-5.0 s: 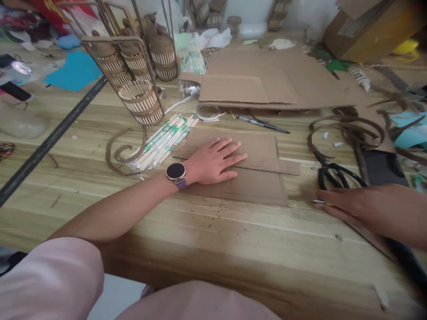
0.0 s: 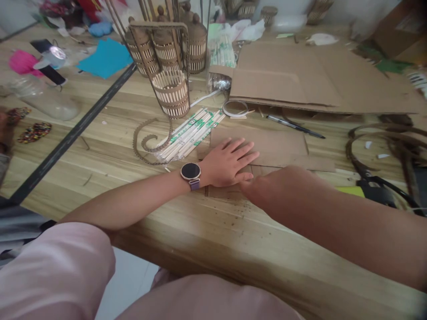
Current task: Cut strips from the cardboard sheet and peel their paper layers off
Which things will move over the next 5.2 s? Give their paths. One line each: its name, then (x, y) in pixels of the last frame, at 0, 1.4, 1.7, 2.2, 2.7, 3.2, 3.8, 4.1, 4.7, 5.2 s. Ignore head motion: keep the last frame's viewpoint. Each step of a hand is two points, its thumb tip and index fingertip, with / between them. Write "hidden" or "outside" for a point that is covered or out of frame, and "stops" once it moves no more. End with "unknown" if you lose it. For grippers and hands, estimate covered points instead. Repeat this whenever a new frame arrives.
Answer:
yellow and black utility knife: hidden hidden hidden (341, 191) (360, 194) (309, 191) (329, 193) (341, 195) (370, 198) (344, 196)

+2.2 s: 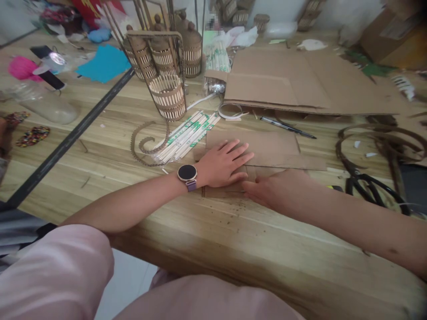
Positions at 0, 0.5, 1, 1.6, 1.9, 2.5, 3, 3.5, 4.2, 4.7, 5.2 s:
yellow and black utility knife: (332, 188) (348, 191) (302, 189) (321, 191) (332, 192) (358, 195) (334, 193) (311, 191) (317, 185) (336, 190) (324, 192)
right hand: (261, 189)/(255, 193) (282, 192)/(266, 197) (298, 193)/(304, 196) (258, 191)/(258, 195) (258, 190)/(255, 194) (287, 192)/(269, 198) (258, 195)/(263, 199) (257, 189)/(241, 191) (259, 185)/(241, 190) (276, 194)/(258, 198) (260, 189)/(251, 194)

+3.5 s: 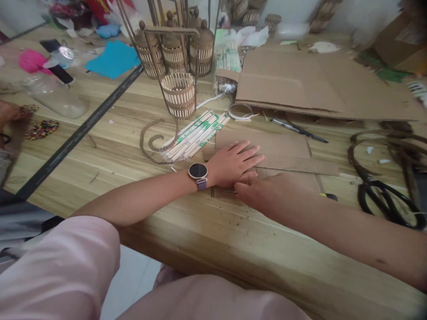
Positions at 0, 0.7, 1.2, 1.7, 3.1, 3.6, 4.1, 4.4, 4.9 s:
yellow and black utility knife: (324, 196) (331, 190) (350, 196) (338, 197) hidden hidden hidden (314, 198) (309, 194)
right hand: (266, 192)/(249, 192) (269, 188)/(249, 191) (285, 197)/(266, 201) (269, 191)/(259, 196) unknown

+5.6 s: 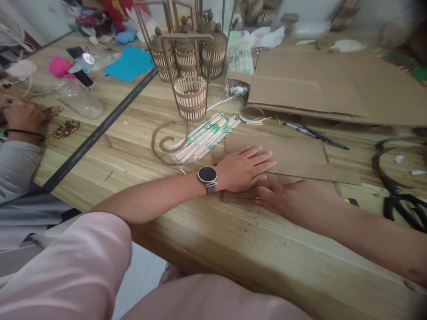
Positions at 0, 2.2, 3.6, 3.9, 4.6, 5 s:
yellow and black utility knife: (347, 201) hidden (324, 203) (321, 198) (316, 188) (310, 159)
small cardboard sheet: (278, 169) (278, 169) (278, 169) (278, 169) (278, 169) (287, 178)
left hand: (265, 176)/(273, 161) (266, 175)/(274, 162) (265, 175)/(273, 162) (265, 175)/(273, 162) (262, 172)/(269, 156) (240, 174)/(234, 175)

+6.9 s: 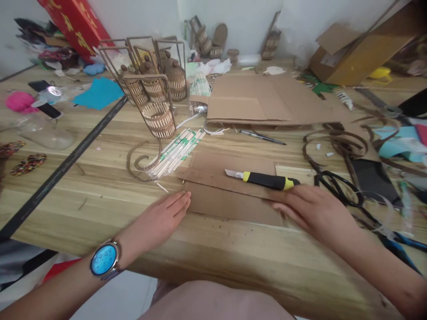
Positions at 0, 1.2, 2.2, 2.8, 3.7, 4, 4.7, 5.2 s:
yellow and black utility knife: (265, 180) (281, 217) (330, 248) hidden hidden (340, 266) (326, 239) (318, 223)
small cardboard sheet: (234, 189) (232, 187) (234, 187) (234, 179) stops
left hand: (179, 211)/(189, 203) (194, 210)/(191, 202) (229, 222)/(248, 214) (231, 216)/(249, 207) (231, 217)/(248, 208) (225, 216)/(241, 207) stops
right hand: (274, 206)/(269, 194) (276, 207)/(269, 214) (327, 255)/(306, 227) unknown

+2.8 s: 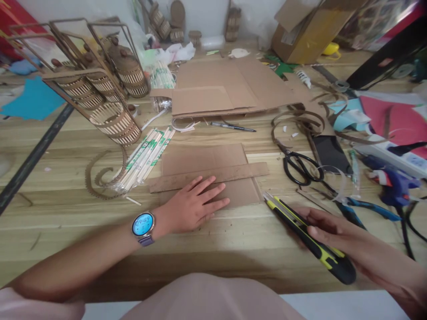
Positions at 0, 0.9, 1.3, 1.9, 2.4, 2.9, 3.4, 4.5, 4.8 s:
yellow and black utility knife: hidden hidden (307, 241) (296, 217) (289, 203) (290, 203) (288, 204) (286, 205) (285, 210)
left hand: (212, 213)/(228, 201) (212, 214)/(227, 202) (206, 214)/(220, 202) (206, 214)/(221, 202) (206, 213)/(221, 201) (210, 210)/(224, 197) (212, 202)/(227, 193) (221, 192)/(233, 182) (222, 192)/(233, 181)

